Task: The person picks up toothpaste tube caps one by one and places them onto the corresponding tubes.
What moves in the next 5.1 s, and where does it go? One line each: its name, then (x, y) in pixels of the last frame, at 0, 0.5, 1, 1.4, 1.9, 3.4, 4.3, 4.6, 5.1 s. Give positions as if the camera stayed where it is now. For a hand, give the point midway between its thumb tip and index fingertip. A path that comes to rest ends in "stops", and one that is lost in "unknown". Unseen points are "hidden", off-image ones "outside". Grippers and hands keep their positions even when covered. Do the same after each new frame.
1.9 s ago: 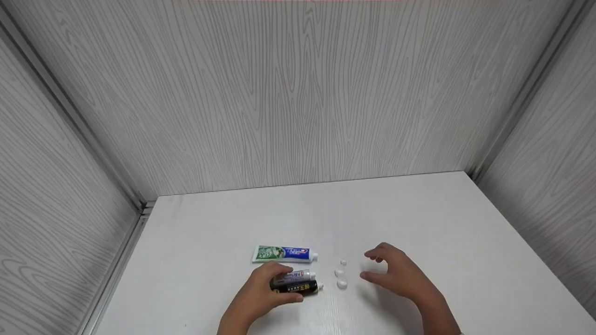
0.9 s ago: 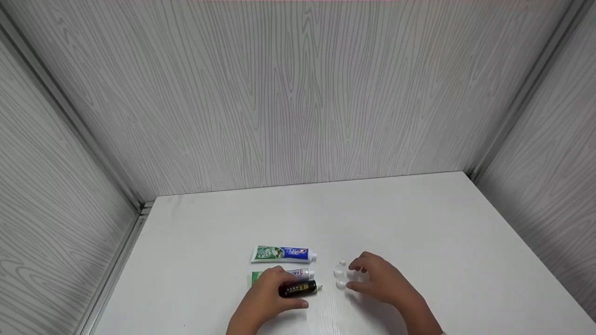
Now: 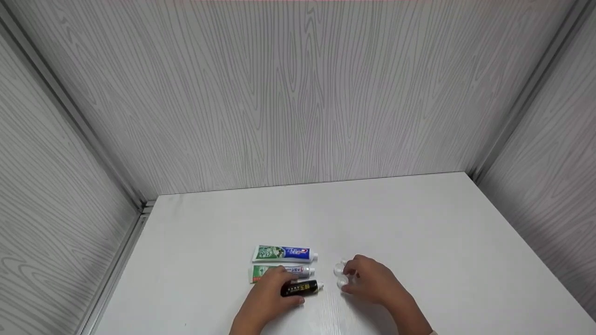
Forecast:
black toothpaste tube: (295, 289) (295, 289) (297, 290) (297, 285) (300, 279) (308, 280) (311, 284) stops
white toothpaste cap: (342, 285) (342, 283) (342, 278) (343, 276) (347, 271) (348, 271) (341, 276) stops
left hand: (299, 286) (297, 287) (294, 289) (295, 284) (302, 277) (314, 275) (316, 280) stops

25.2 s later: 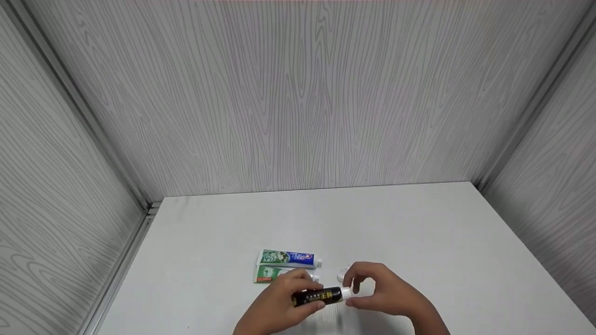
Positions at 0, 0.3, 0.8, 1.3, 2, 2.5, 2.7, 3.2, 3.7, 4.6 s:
black toothpaste tube: (317, 297) (317, 298) (317, 298) (317, 299) (317, 299) (315, 300) (314, 301) (310, 307) (307, 308) (305, 307)
white toothpaste cap: (346, 292) (346, 293) (347, 294) (346, 295) (346, 295) (343, 298) (341, 300) (335, 309) (331, 310) (329, 309)
left hand: (322, 295) (321, 296) (321, 296) (323, 297) (323, 298) (319, 300) (316, 301) (308, 305) stops
right hand: (341, 290) (340, 290) (341, 291) (340, 292) (340, 291) (345, 269) (346, 264) (345, 265) stops

